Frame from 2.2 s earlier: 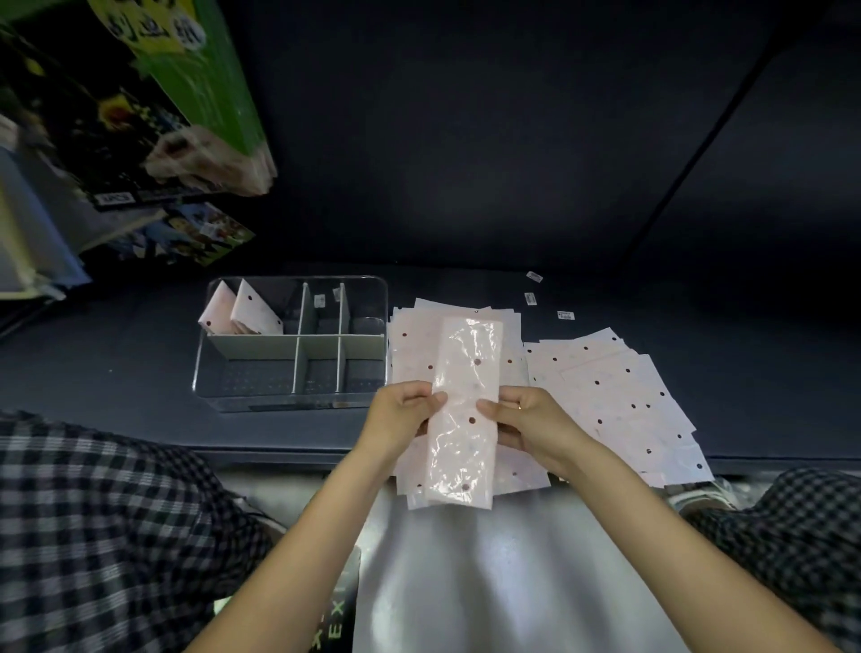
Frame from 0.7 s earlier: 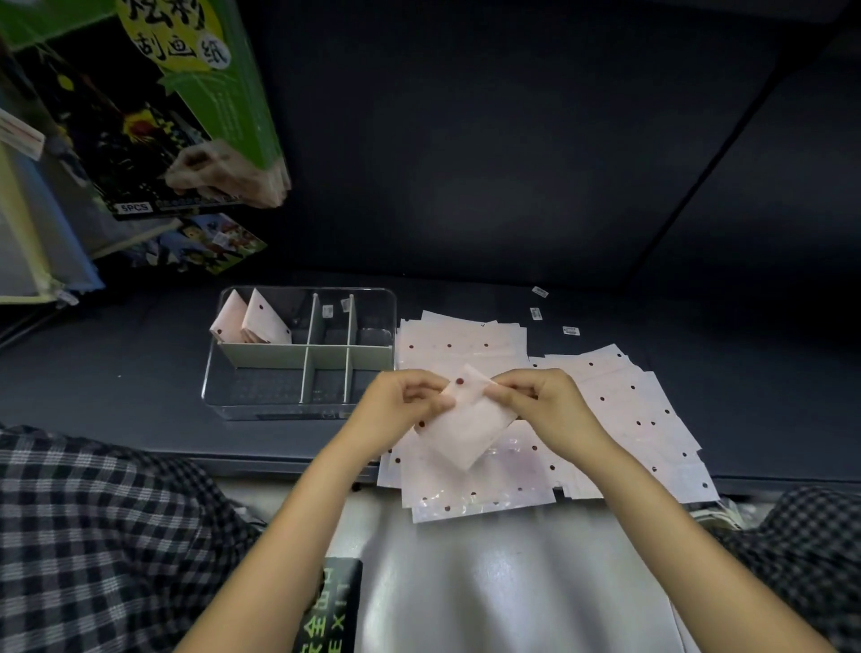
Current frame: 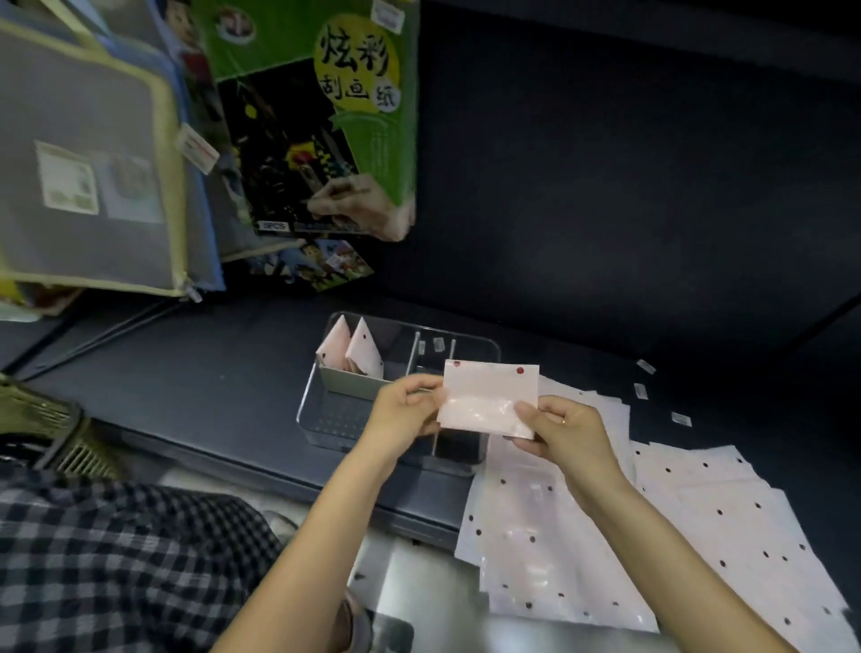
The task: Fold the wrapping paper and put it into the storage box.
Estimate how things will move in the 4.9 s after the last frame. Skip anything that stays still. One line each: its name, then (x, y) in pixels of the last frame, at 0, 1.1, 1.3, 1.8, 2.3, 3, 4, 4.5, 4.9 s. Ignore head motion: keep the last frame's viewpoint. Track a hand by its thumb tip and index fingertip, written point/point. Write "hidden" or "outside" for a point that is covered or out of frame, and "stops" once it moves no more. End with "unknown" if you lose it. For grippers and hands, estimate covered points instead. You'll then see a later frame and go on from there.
pink polka-dot wrapping bag: (490, 399) (354, 349) stops
pink polka-dot wrapping bag: (558, 525) (558, 525) (558, 525) (558, 525) (550, 530) (571, 514) (553, 512) (548, 510) (550, 520)
left hand: (445, 394)/(451, 386) (334, 365)/(331, 352) (346, 364)/(345, 354) (520, 623)/(533, 538) (526, 626)/(537, 555) (525, 461)/(529, 444) (502, 596)/(490, 534) (504, 555)/(500, 528) (520, 545)/(508, 510)
right hand: (520, 403)/(512, 414) (358, 350)/(355, 358) (430, 379)/(422, 368) (594, 627)/(587, 552) (614, 600)/(609, 604) (616, 477)/(610, 475) (628, 634)/(626, 576) (600, 585)/(597, 576) (610, 542)/(606, 551)

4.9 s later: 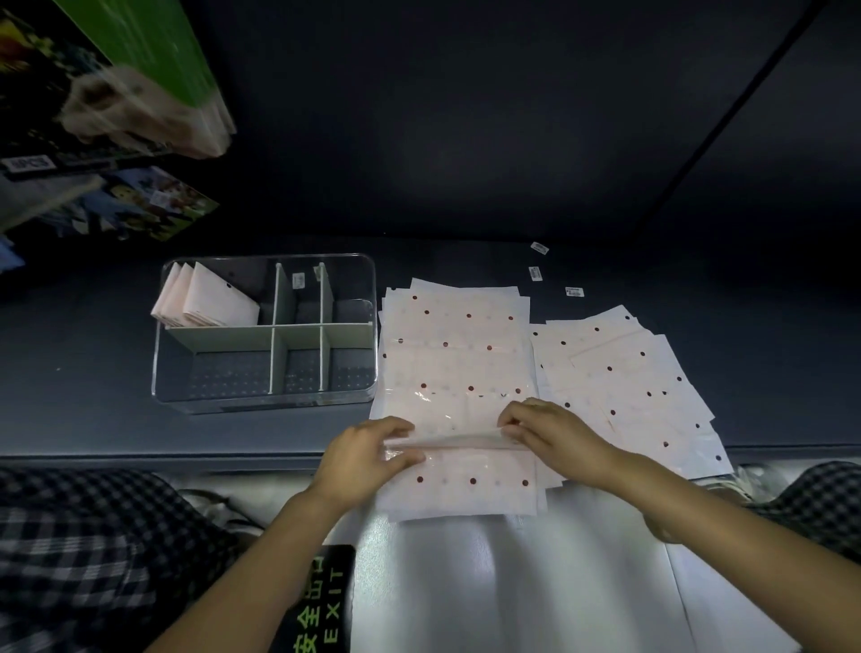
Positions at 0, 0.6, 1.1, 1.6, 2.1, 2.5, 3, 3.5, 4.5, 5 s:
pink polka-dot wrapping bag: (455, 420) (451, 419) (454, 421) (477, 386) (464, 393) (463, 424) (448, 435) (454, 387) (248, 279) (211, 291)
left hand: (423, 452)/(411, 422) (453, 491)/(451, 436) (449, 499)/(454, 436) (439, 394)/(438, 390) (427, 387)/(435, 384) (411, 378)/(431, 373) (431, 374)/(441, 390) (433, 394)/(436, 393) (204, 321)/(187, 300) (179, 323)/(179, 311)
right hand: (505, 426)/(504, 434) (468, 404)/(463, 376) (464, 419)/(463, 396) (482, 383)/(478, 376) (487, 393)/(493, 402) (498, 386)/(489, 388) (498, 382)/(472, 379) (484, 369)/(471, 388) (242, 280)/(249, 277) (176, 280)/(203, 317)

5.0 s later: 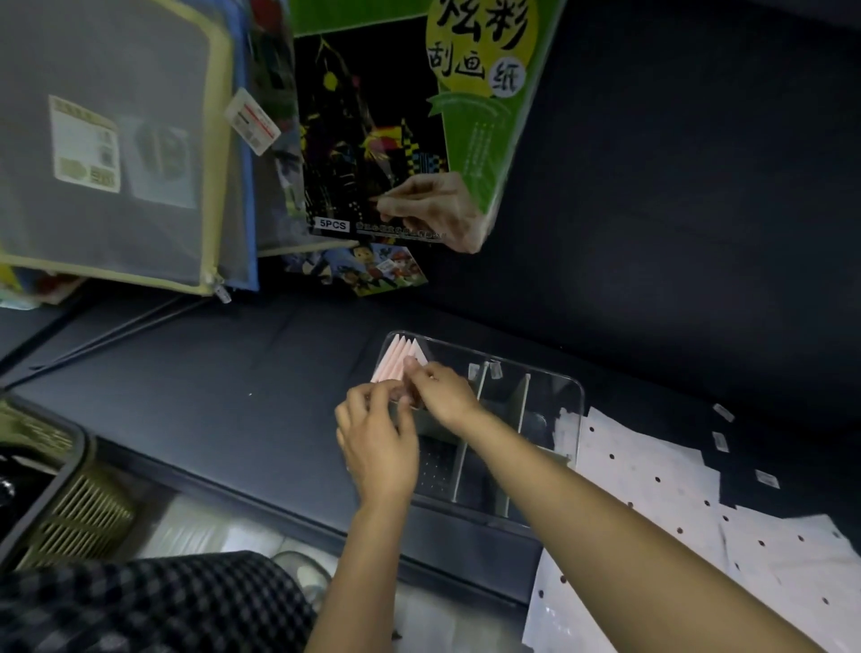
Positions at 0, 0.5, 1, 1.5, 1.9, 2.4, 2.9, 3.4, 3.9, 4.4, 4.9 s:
pink polka-dot wrapping bag: (414, 368) (428, 379) stops
pink polka-dot wrapping bag: (639, 579) (639, 579) (639, 579) (630, 628) (679, 632) (647, 540) (640, 549) (639, 557) (639, 559) (657, 622) (631, 617)
left hand: (399, 401)/(400, 388) (529, 463)/(528, 457) outside/(614, 626) outside/(608, 640) (688, 642)/(664, 581) (667, 611)/(657, 562) outside/(606, 599) outside/(603, 567) (614, 626)/(615, 563) (621, 603)/(629, 572) outside/(650, 635)
right hand: (404, 356)/(406, 394) (623, 556)/(619, 537) outside/(687, 652) outside (756, 618)/(763, 640) (754, 539)/(734, 550) outside/(651, 585) (679, 629)/(677, 605) (685, 612)/(684, 617) (722, 611)/(712, 609) (646, 614)/(644, 569)

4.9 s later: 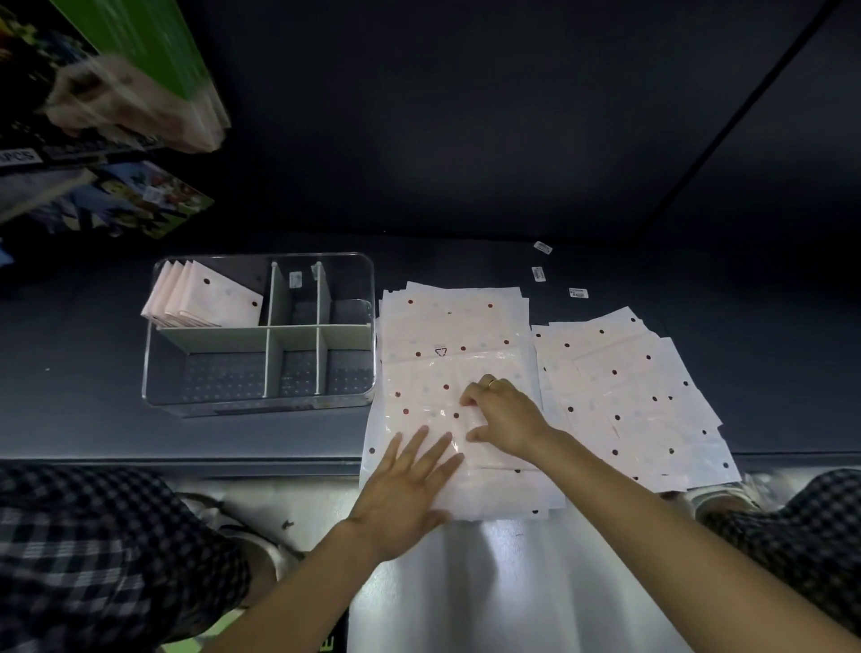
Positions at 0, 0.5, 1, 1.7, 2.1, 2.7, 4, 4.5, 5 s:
pink polka-dot wrapping bag: (457, 438) (470, 414) (471, 393) (443, 421) (389, 410) (283, 278) (228, 298) stops
left hand: (453, 506)/(461, 444) (434, 432)/(432, 428) (438, 394)/(444, 410) (381, 360)/(403, 348) (373, 357)/(383, 366) (205, 310)/(205, 295) (235, 317)/(241, 301) (422, 510)/(427, 437) (429, 509)/(434, 435)
right hand: (464, 431)/(464, 398) (472, 407)/(478, 397) (477, 384)/(472, 378) (484, 378)/(470, 383) (426, 358)/(402, 345) (290, 266)/(293, 266) (242, 287)/(245, 295) (513, 512)/(502, 454) (524, 457)/(520, 454)

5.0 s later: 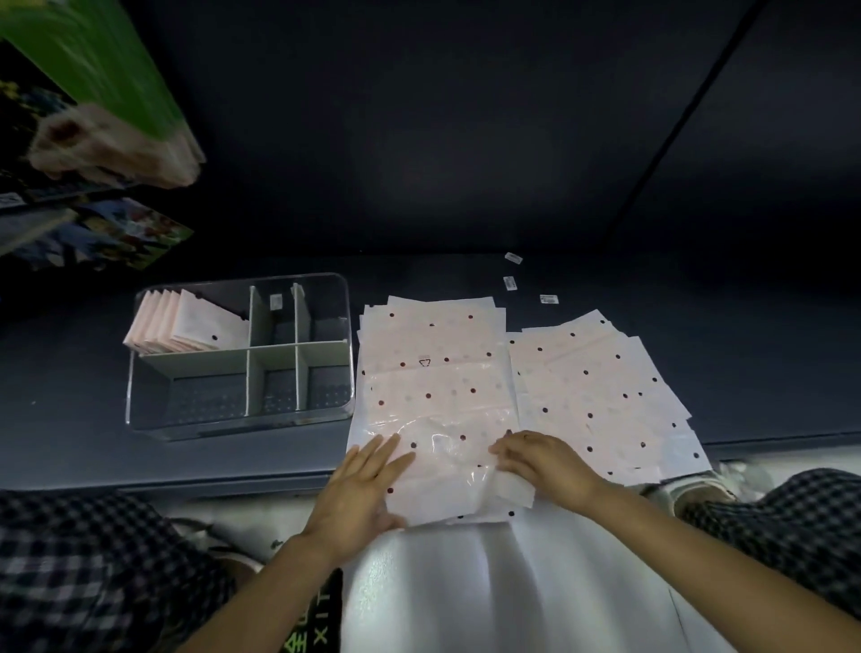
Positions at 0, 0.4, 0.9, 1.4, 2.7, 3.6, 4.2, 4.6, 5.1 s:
pink polka-dot wrapping bag: (441, 444) (448, 411) (450, 424) (453, 422) (442, 418) (440, 425) (436, 429) (435, 430) (431, 435)
left hand: (412, 516)/(413, 443) (396, 400)/(387, 381) (429, 473)/(424, 427) (415, 455)/(399, 402) (363, 444)/(387, 428) (435, 512)/(413, 468) (419, 511)/(421, 450) (420, 487)/(421, 447) (409, 462)/(401, 424)
right hand: (501, 459)/(498, 456) (487, 385)/(491, 397) (513, 346)/(517, 342) (485, 398)/(492, 400) (497, 401)/(524, 413) (492, 408)/(515, 419) (488, 492)/(488, 452) (468, 482)/(470, 466) (469, 444)/(471, 447)

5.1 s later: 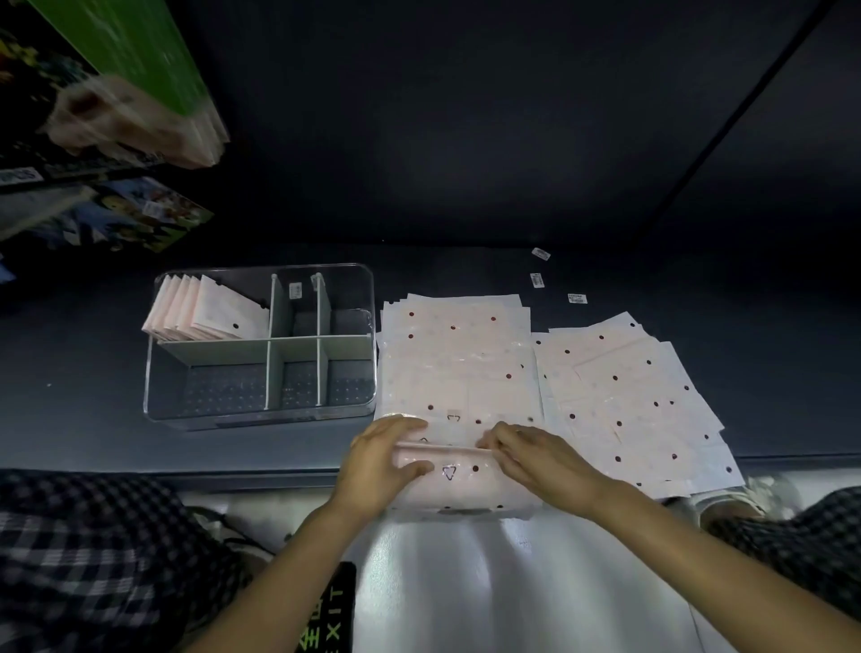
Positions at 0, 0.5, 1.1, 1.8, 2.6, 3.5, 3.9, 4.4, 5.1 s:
pink polka-dot wrapping bag: (453, 436) (465, 421) (463, 420) (465, 415) (496, 399) (457, 392) (454, 445) (401, 473) (303, 311)
left hand: (431, 464)/(424, 424) (416, 442)/(396, 407) (459, 419)/(449, 380) (460, 430)/(447, 384) (476, 414)/(458, 410) (410, 388)/(421, 381) (385, 375)/(406, 379) (404, 392)/(408, 410) (207, 338)/(209, 329)
right hand: (496, 449)/(498, 452) (502, 391)/(501, 399) (506, 391)/(498, 399) (474, 427)/(495, 386) (518, 390)/(500, 379) (481, 394)/(462, 394) (495, 393)/(490, 407) (450, 402)/(421, 386) (324, 304)/(322, 308)

